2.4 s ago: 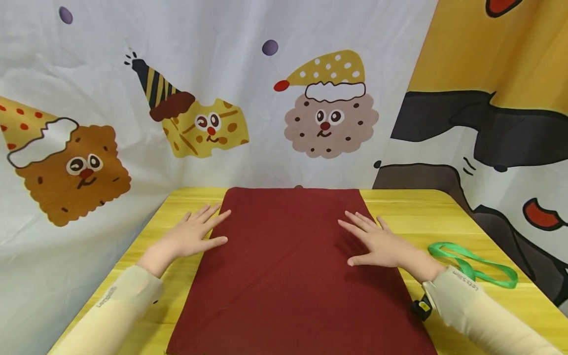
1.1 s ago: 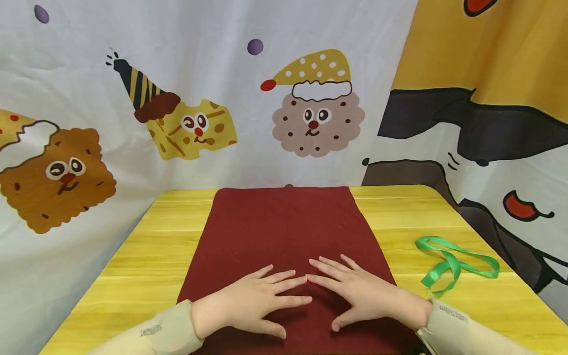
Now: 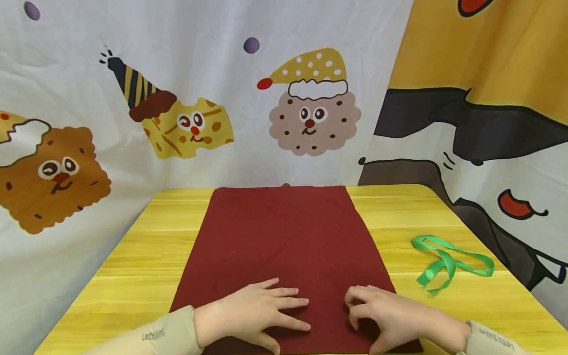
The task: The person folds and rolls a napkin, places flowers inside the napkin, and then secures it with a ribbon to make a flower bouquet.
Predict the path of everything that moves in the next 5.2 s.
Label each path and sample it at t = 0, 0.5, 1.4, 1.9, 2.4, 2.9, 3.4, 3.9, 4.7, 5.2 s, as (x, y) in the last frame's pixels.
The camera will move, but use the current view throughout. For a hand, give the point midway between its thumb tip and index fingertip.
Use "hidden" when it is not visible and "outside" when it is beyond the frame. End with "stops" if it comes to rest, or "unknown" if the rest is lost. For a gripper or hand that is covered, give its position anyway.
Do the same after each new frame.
left hand: (295, 345) (293, 344) (295, 344) (296, 344) (298, 343) (298, 343) (298, 343) (296, 339) (288, 336) (287, 330)
right hand: (363, 348) (371, 350) (372, 317) (383, 302) (385, 282) (383, 270) (374, 258) (368, 250) (354, 235) (346, 226)

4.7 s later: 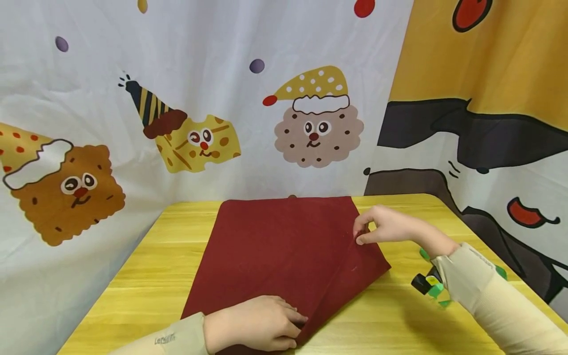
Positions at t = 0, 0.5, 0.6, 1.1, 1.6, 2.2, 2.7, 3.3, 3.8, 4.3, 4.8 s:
dark red cloth napkin: (290, 270) (290, 269) (290, 269) (290, 268) (289, 267) (286, 265) (286, 263) (285, 263) (283, 262) stops
left hand: (296, 346) (294, 340) (293, 338) (289, 327) (286, 312) (278, 297) (273, 293) (269, 290) (266, 289) (262, 287) (260, 286)
right hand: (359, 243) (351, 234) (350, 233) (346, 223) (340, 213) (332, 208) (324, 203) (317, 199) (310, 196) (304, 192) (301, 191)

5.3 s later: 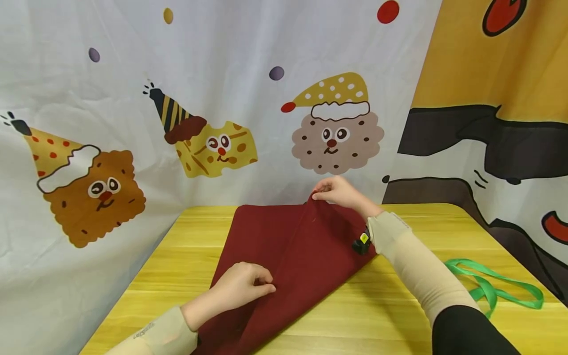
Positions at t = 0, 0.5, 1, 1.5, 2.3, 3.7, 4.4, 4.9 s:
dark red cloth napkin: (296, 268) (294, 267) (292, 266) (289, 264) (283, 261) (274, 258) stops
left hand: (274, 292) (271, 289) (269, 283) (263, 276) (254, 267) (241, 261) (237, 259) (233, 258)
right hand: (314, 197) (309, 195) (305, 193) (302, 190) (291, 187) (276, 184) (272, 182) (268, 180)

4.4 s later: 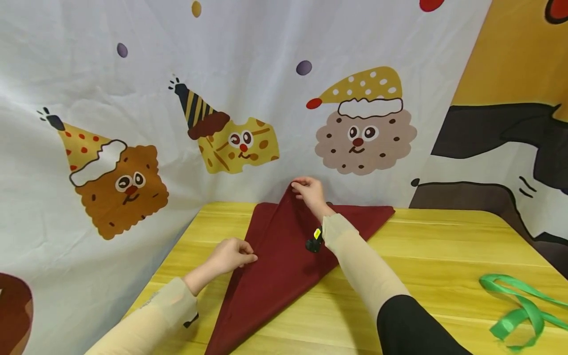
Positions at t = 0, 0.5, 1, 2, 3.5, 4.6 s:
dark red cloth napkin: (292, 259) (291, 259) (290, 258) (288, 259) (284, 257) (279, 254)
left hand: (256, 260) (253, 258) (250, 259) (243, 266) stops
right hand: (294, 182) (290, 179) (286, 178) (281, 189) (274, 188) (265, 207)

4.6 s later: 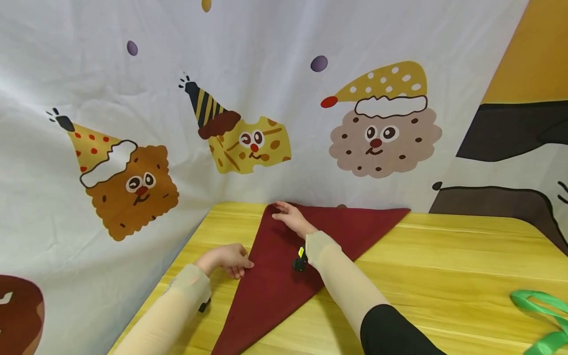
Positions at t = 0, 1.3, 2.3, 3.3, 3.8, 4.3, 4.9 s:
left hand: (251, 268) (250, 269) (251, 271) (228, 303) (224, 316) (224, 325) (223, 332)
right hand: (276, 208) (277, 213) (300, 249) (241, 347) outside (241, 349) (246, 336)

